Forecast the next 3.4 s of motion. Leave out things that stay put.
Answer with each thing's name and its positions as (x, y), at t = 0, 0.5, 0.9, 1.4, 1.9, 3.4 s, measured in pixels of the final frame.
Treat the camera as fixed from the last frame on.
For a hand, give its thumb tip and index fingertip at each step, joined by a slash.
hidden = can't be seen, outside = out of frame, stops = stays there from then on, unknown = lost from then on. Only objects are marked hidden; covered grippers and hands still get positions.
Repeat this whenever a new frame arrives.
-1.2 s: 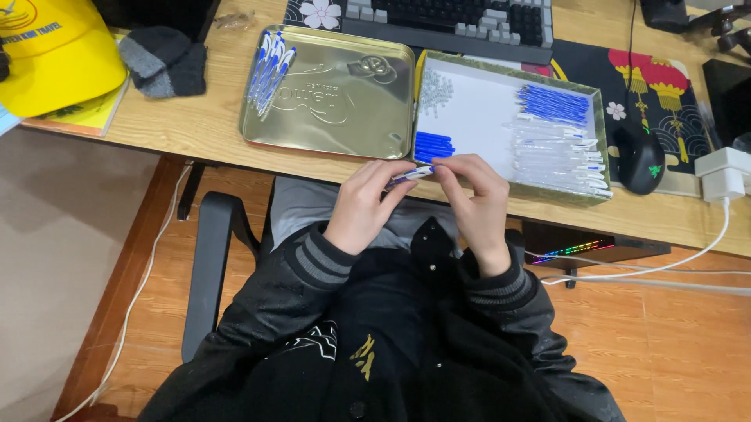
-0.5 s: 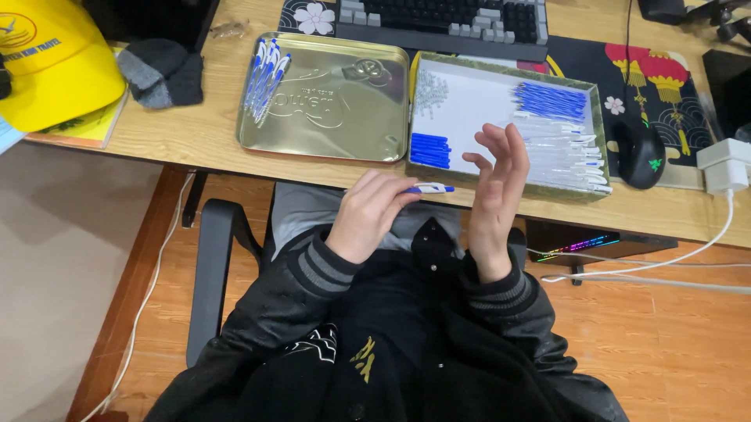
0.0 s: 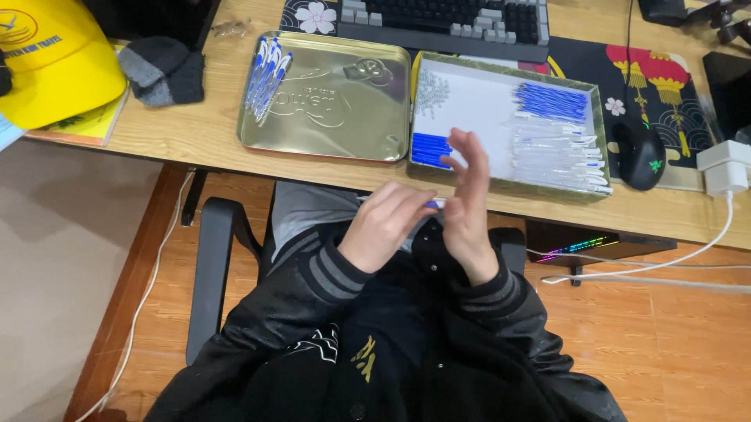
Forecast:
blue and white click pen: (427, 204) (421, 196) (419, 191) (299, 83) (284, 71) (272, 88)
left hand: (434, 206)/(436, 193) (427, 200)/(428, 186) (422, 195)/(423, 181) (294, 105)/(303, 92) (319, 97)/(284, 74) (368, 157)/(387, 163)
right hand: (455, 204)/(472, 133) (460, 204)/(489, 135) (455, 204)/(473, 136) (480, 158)/(502, 124) (509, 130)/(503, 120) (401, 189)/(395, 166)

